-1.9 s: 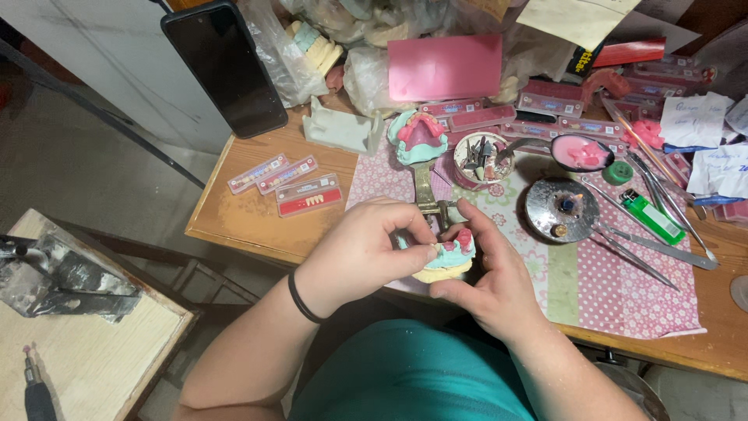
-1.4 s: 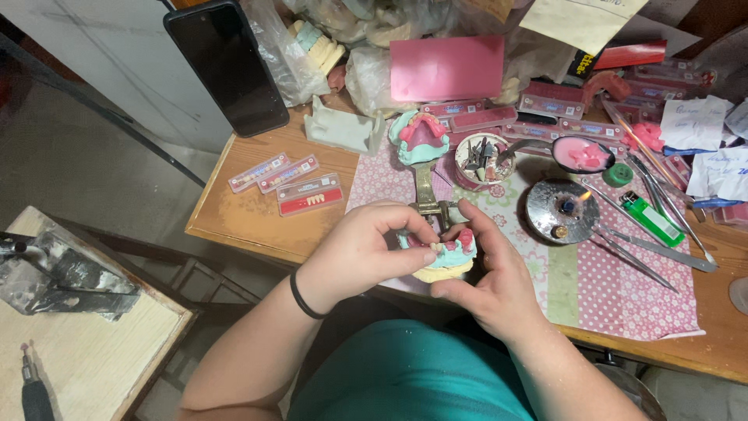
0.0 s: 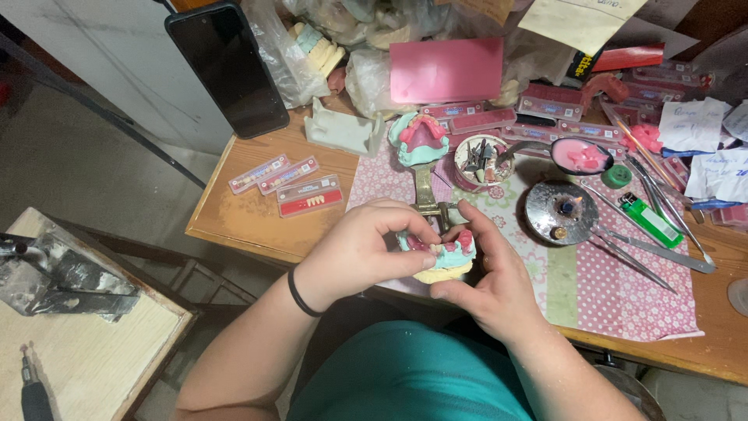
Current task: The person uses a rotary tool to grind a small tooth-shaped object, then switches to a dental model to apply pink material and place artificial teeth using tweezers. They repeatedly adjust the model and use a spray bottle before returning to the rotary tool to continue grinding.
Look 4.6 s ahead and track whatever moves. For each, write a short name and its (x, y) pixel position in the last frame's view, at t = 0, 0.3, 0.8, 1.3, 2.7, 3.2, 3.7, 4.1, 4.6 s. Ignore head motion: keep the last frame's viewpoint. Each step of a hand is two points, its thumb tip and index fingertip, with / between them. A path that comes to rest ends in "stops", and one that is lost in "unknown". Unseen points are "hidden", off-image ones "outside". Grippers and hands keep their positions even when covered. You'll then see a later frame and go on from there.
hinged metal articulator with dental models: (434, 218) (434, 218) (433, 218) (431, 216) (437, 215) (443, 229) (442, 234) stops
left hand: (434, 261)/(435, 246) (432, 253)/(433, 245) (430, 254)/(431, 247) (371, 157)/(365, 156) (417, 165)/(422, 144) (435, 182)/(469, 171) (437, 201)/(472, 187) (435, 205)/(471, 190) (408, 310)/(473, 189)
right hand: (429, 297)/(462, 208) (429, 296)/(463, 207) (429, 296)/(463, 208) (429, 296)/(465, 206) (432, 291)/(481, 198) (438, 287)/(495, 195) stops

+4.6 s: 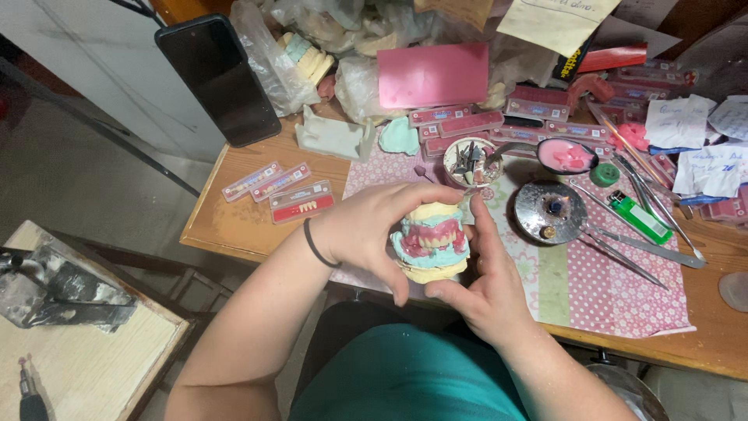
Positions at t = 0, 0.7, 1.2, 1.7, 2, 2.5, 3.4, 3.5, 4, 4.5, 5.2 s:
hinged metal articulator with dental models: (432, 241) (421, 244) (421, 246) (414, 248) (414, 248) (410, 252) (457, 253) (458, 245) (468, 238) (472, 233) (481, 233)
left hand: (398, 313)/(459, 192) (415, 315)/(451, 198) (422, 306)/(452, 201) (421, 304)/(452, 200) (422, 306)/(453, 200) (411, 320)/(450, 194) (405, 200)/(432, 154) (395, 198)/(417, 156) (385, 221)/(359, 152) (385, 226)/(344, 195) (378, 238)/(323, 170)
right hand: (426, 292)/(479, 199) (428, 294)/(479, 200) (428, 295)/(483, 201) (426, 295)/(482, 201) (428, 294)/(482, 200) (431, 294)/(483, 202) (467, 287)/(494, 202) (480, 285)/(504, 208) (511, 269)/(529, 212) (515, 271)/(544, 216) (637, 279)/(629, 277)

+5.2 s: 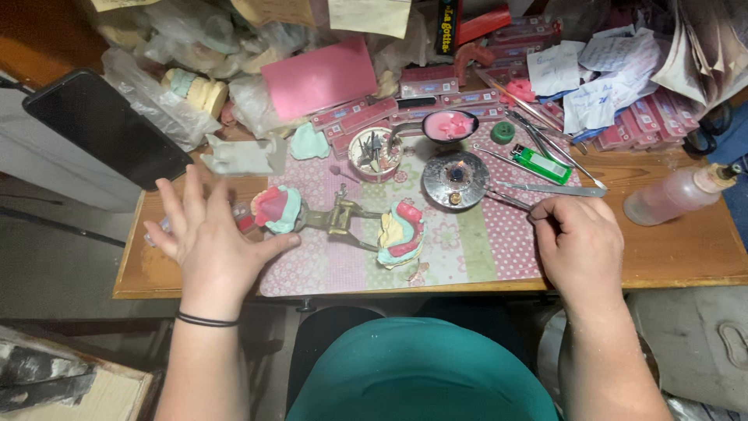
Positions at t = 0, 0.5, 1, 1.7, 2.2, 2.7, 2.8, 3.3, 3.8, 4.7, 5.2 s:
slim metal wax carving tool: (526, 206) (553, 205) (522, 196) (520, 201) (471, 299) (464, 295) (466, 295) (461, 293) stops
left hand: (301, 242)/(231, 190) (367, 264)/(353, 219) (411, 269)/(400, 241) (415, 258)/(405, 237) (418, 257)/(410, 241) (416, 253)/(410, 242) stops
right hand: (546, 219)/(538, 219) (548, 205)/(542, 184) (514, 188)/(500, 174) (513, 193)/(497, 181) (457, 288)/(447, 281) (451, 281)/(440, 275) (451, 280)/(442, 276) (446, 282)/(436, 275) (443, 281)/(433, 274) (446, 288)/(437, 285) (444, 282)/(433, 281)

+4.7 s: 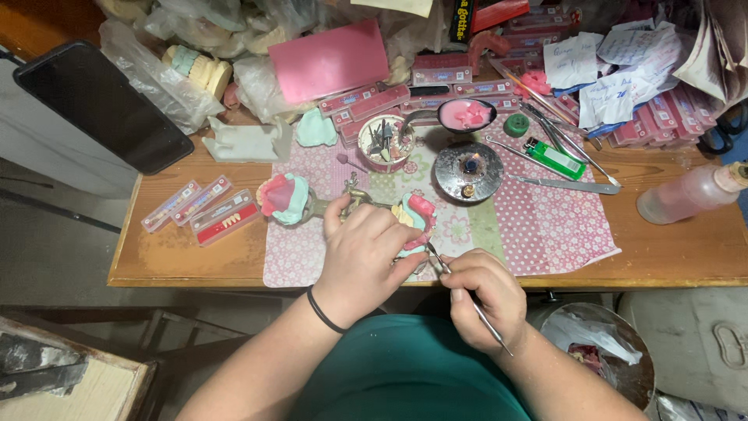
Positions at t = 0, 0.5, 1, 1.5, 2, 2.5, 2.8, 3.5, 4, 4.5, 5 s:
hinged metal articulator with dental models: (345, 207) (345, 208) (345, 207) (344, 207) (345, 207) (345, 208) (347, 208) (362, 220) stops
slim metal wax carving tool: (470, 299) (469, 296) (470, 295) (467, 294) (457, 295) (468, 296) (470, 296) (472, 295) (557, 246) (555, 242) (569, 227)
left hand: (427, 251)/(416, 240) (428, 252)/(415, 239) (426, 252)/(412, 243) (426, 254)/(414, 241) (424, 255)/(415, 240) (425, 245)/(422, 240) (420, 235)/(416, 247) (406, 221)/(396, 229) (456, 112)/(447, 101) (454, 104)/(456, 102) (436, 105)/(409, 119)
right hand: (458, 286)/(448, 283) (455, 280)/(444, 279) (459, 278)/(450, 279) (451, 279)/(443, 276) (443, 283)/(432, 278) (455, 284)/(443, 282) (455, 283)/(442, 283) (457, 285)/(443, 283) (546, 229)/(534, 225) (541, 227)/(531, 222) (544, 224)/(550, 216)

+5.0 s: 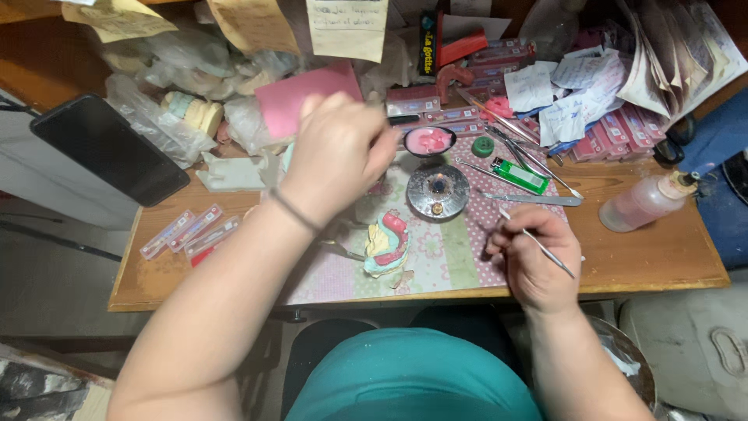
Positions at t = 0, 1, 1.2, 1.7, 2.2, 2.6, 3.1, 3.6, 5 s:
hinged metal articulator with dental models: (339, 241) (339, 241) (327, 230) (320, 225) (316, 223) (318, 223) (318, 223) (329, 225) (334, 232)
slim metal wax carving tool: (528, 236) (509, 216) stops
translucent pinkish squeeze bottle with nozzle: (646, 201) (646, 201) (653, 208) (445, 269) (442, 267) (450, 265) (443, 267) (594, 231) (661, 213)
flat-handled metal scalpel: (534, 199) (534, 199) (534, 199) (534, 199) (534, 199) (534, 199) (534, 199) (534, 199) (561, 213)
left hand: (396, 134)/(374, 147) (389, 284)/(380, 256) (389, 280)/(378, 249) (391, 262)/(375, 239) (392, 265)/(367, 241) (392, 264)/(368, 242) (391, 264)/(364, 244) (392, 271)/(379, 241) (409, 271)/(386, 249)
right hand: (506, 235)/(511, 227) (631, 213)/(716, 195) (610, 213)/(672, 205) (431, 293)/(449, 245) (431, 285)/(445, 244) (439, 282)/(452, 243) (433, 288)/(445, 246) (575, 243)/(618, 214) (576, 234)/(544, 219)

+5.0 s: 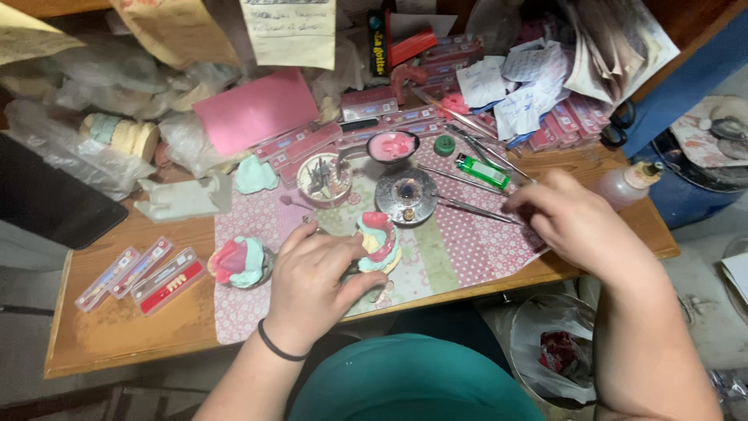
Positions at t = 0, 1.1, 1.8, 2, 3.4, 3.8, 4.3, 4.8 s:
hinged metal articulator with dental models: (304, 251) (305, 251) (301, 252) (302, 253) (302, 256) (312, 250) (324, 241) (315, 238)
flat-handled metal scalpel: (526, 199) (427, 250) (414, 245) (413, 245) (422, 255) (533, 233) (726, 338) (721, 356)
left hand: (388, 280)/(361, 259) (389, 271)/(374, 245) (388, 272)/(373, 246) (388, 272)/(373, 246) (388, 276)/(371, 250) (393, 285)/(376, 259) (373, 274)/(363, 253) (365, 272)/(354, 250)
right hand: (543, 218)/(511, 207) (415, 254)/(413, 246) (404, 251)/(434, 266) (402, 250)/(432, 266) (410, 253)/(424, 277) (512, 233)/(527, 255) (675, 308)/(713, 349) (692, 344)/(695, 343)

